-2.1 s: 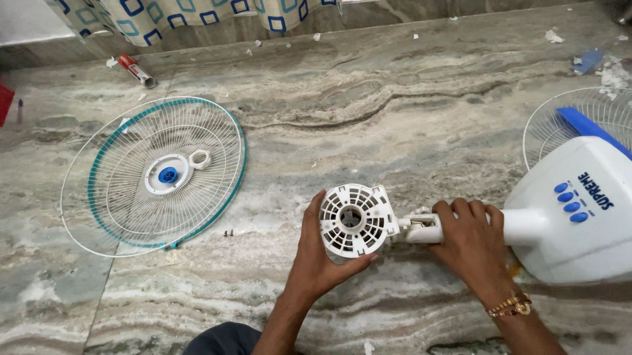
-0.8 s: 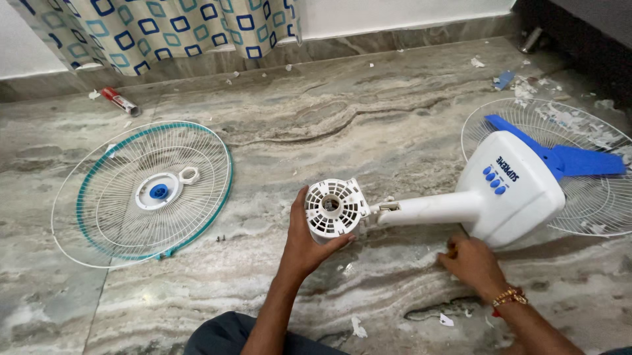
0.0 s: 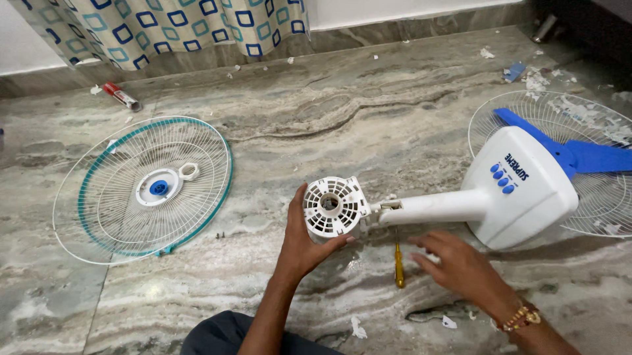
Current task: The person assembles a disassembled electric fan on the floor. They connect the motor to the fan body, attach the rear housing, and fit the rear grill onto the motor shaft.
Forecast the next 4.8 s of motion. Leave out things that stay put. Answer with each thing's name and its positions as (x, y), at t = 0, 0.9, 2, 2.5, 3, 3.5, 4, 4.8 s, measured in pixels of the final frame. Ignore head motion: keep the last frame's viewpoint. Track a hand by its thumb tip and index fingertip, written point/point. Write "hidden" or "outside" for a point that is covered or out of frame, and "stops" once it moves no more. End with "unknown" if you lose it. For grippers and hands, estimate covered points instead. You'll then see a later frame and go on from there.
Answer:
white fan motor head with vented cover: (332, 206) (327, 208) (330, 206) (325, 203) (320, 204) (321, 204) (317, 207) (315, 206)
left hand: (350, 240)/(302, 184) (340, 241)/(303, 184) (339, 239)/(304, 182) (338, 238)/(303, 180) (336, 239)/(298, 182) (332, 241)/(301, 183) (334, 249)/(293, 181) (327, 249)/(288, 186)
right hand: (414, 259)/(412, 237) (405, 228)/(405, 193) (399, 230)/(406, 192) (346, 218)/(346, 193) (322, 214)/(316, 205) (328, 193)/(318, 192) (317, 194)/(317, 194) (321, 195)/(315, 194)

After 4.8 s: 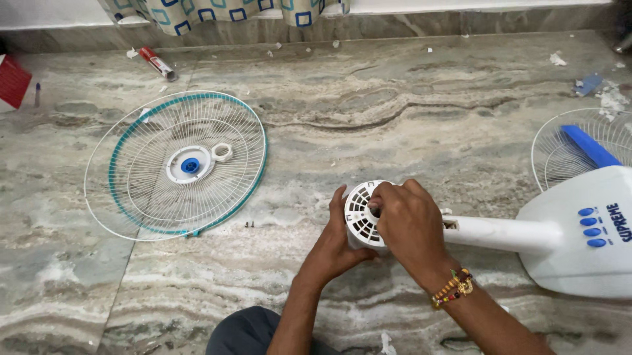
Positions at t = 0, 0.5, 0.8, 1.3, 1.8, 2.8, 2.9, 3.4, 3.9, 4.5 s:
white fan motor head with vented cover: (373, 213) (376, 213) (375, 213) (382, 216) (383, 220) (389, 220) stops
left hand: (378, 259)/(343, 185) (346, 239)/(352, 224) (350, 236)/(354, 223) (334, 224)/(333, 179) (398, 265)/(371, 186) (389, 262)/(387, 187) (390, 264)/(384, 188) (396, 262)/(383, 187) (399, 262)/(387, 186) (398, 266)/(388, 189)
right hand: (385, 203)/(379, 201) (381, 203)/(378, 200) (384, 204)/(383, 198) (422, 228)/(419, 210) (437, 250)/(444, 209) (441, 245)/(442, 211) (440, 244)/(442, 209) (397, 256)/(418, 192) (403, 257)/(418, 202) (403, 263)/(419, 206)

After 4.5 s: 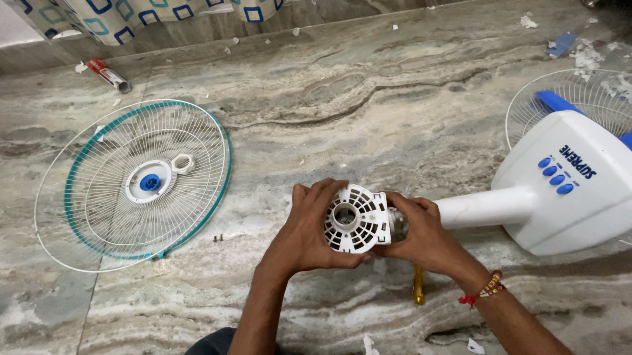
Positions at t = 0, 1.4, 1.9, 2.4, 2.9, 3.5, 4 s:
white fan motor head with vented cover: (353, 218) (350, 217) (349, 218) (350, 218) (366, 218) stops
left hand: (362, 266)/(344, 184) (362, 262)/(342, 181) (359, 262)/(344, 184) (365, 265)/(344, 183) (404, 272)/(370, 179) (379, 251)/(380, 191) (375, 254)/(378, 193)
right hand: (372, 259)/(386, 197) (373, 259)/(379, 201) (371, 258)/(381, 197) (371, 259)/(378, 197) (383, 250)/(385, 195) stops

